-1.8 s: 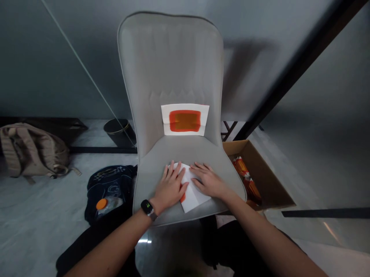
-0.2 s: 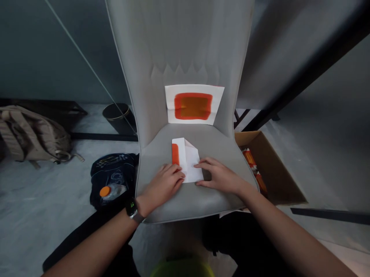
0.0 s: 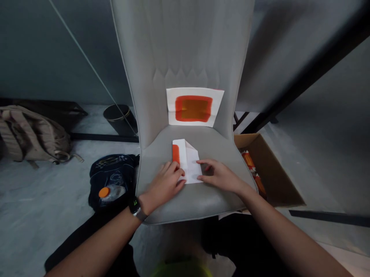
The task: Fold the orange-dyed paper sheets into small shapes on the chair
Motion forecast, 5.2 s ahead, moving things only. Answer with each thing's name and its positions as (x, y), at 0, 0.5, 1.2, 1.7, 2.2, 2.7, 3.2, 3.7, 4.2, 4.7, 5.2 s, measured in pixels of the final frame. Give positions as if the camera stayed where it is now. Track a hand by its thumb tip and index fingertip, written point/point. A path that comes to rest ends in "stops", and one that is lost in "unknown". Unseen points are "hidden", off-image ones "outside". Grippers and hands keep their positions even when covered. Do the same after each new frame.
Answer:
left hand: (186, 182)/(185, 177) (195, 184)/(191, 176) (195, 176)/(193, 179) (187, 177)/(182, 172) (186, 176)/(184, 173) (189, 177)/(183, 171) (190, 175)/(183, 170) (188, 178)/(188, 171) (191, 180)/(188, 171) (183, 165)/(179, 159) (184, 161)/(185, 150)
right hand: (199, 176)/(196, 163) (207, 160)/(206, 161) (206, 167)/(202, 159) (195, 171)/(193, 173) (193, 170)/(191, 170) (193, 170)/(192, 170) (192, 170)/(192, 169) (192, 170)/(193, 164) (201, 166)/(210, 167) (211, 155)/(214, 156) (207, 147)/(207, 149)

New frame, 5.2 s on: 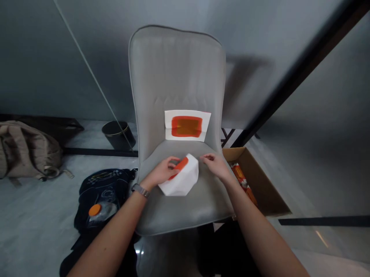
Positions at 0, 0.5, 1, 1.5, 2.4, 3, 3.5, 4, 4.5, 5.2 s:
white and orange folded paper: (182, 177) (185, 186) (184, 184) (185, 185) (183, 186) (182, 187) (184, 185) (189, 195) (187, 198) (189, 195)
left hand: (179, 171)/(180, 162) (182, 178)/(189, 175) (188, 190)/(189, 187) (188, 188)/(191, 185) (194, 190)/(189, 186) (192, 190)/(192, 178) (191, 194)/(192, 181) (180, 183)/(180, 181) (172, 195)/(177, 183) (177, 181)/(182, 180)
right hand: (199, 158)/(199, 160) (194, 176)/(196, 174) (198, 178)/(200, 178) (200, 166)/(199, 173) (200, 182)/(196, 181) (198, 189)/(191, 182) (202, 181)/(197, 169) (205, 191)/(205, 188) (178, 179)/(178, 173) (187, 174)/(186, 168)

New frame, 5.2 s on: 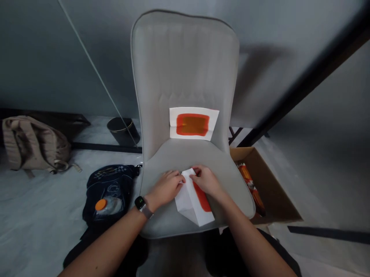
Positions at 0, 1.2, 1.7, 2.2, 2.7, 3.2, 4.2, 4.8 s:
left hand: (182, 183)/(186, 182) (182, 181)/(187, 171) (183, 181)/(186, 173) (183, 181)/(187, 175) (184, 178)/(186, 171) (192, 165)/(195, 160) (190, 155)/(189, 152) (189, 157)/(188, 153)
right hand: (193, 176)/(191, 170) (192, 186)/(184, 181) (191, 188)/(184, 180) (190, 193)/(185, 181) (207, 201)/(203, 183) outside/(158, 262) (150, 193)/(145, 229) (129, 234)/(139, 274)

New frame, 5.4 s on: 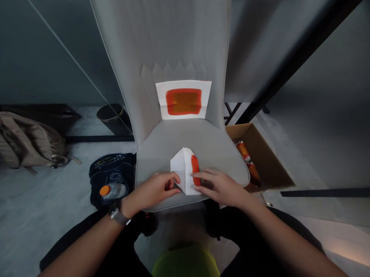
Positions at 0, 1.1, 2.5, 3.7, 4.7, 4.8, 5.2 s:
left hand: (180, 190)/(179, 185) (186, 192)/(185, 186) (187, 191)/(189, 187) (185, 196)/(190, 188) (181, 208)/(187, 195) (182, 210)/(187, 196) (178, 187)/(176, 186)
right hand: (196, 187)/(191, 177) (194, 190)/(192, 190) (189, 182)/(189, 182) (192, 213)/(190, 188) (188, 221)/(188, 190) (189, 219)/(187, 189) (189, 215)/(187, 187)

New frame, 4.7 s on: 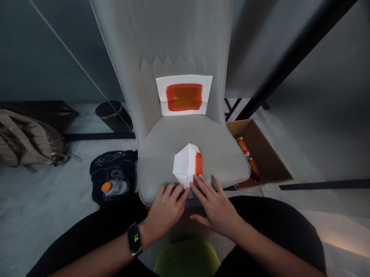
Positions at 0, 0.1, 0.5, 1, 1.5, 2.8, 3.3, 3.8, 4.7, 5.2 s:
white and orange folded paper: (188, 165) (188, 165) (188, 166) (187, 167) (184, 159) (181, 149) (181, 157) (182, 160) (181, 163) (184, 157)
left hand: (183, 201)/(189, 189) (184, 203)/(189, 190) (180, 182)/(178, 180) (184, 176)/(179, 159) (172, 158)/(165, 143) (168, 147)/(169, 143) (167, 154)/(170, 153) (166, 158)/(171, 155) (169, 166)/(170, 157) (167, 159)/(174, 153)
right hand: (191, 213)/(190, 184) (192, 211)/(189, 183) (192, 208)/(189, 181) (192, 156)/(190, 155) (188, 146)/(190, 136) (195, 149)/(198, 148) (196, 152)/(192, 152) (197, 155)/(192, 152) (195, 163)/(191, 158) (198, 157)/(195, 159)

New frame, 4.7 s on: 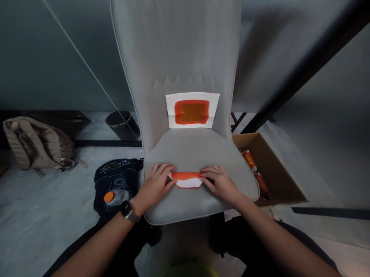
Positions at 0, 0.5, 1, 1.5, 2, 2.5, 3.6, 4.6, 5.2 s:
white and orange folded paper: (187, 179) (190, 173) (193, 180) (190, 181) (193, 179) (209, 182) (299, 202) (300, 235) (295, 227)
left hand: (175, 181)/(176, 172) (172, 174)/(180, 168) (182, 190)/(191, 182) (189, 204)/(190, 182) (187, 185)/(185, 173) (206, 182)/(197, 183) (285, 203)/(293, 203) (276, 231)/(286, 227) (279, 232)/(268, 204)
right hand: (201, 180)/(197, 174) (205, 174)/(201, 176) (211, 189)/(199, 183) (190, 213)/(194, 178) (208, 185)/(207, 177) (221, 186)/(221, 175) (312, 205)/(312, 202) (335, 247)/(332, 245) (335, 255)/(328, 243)

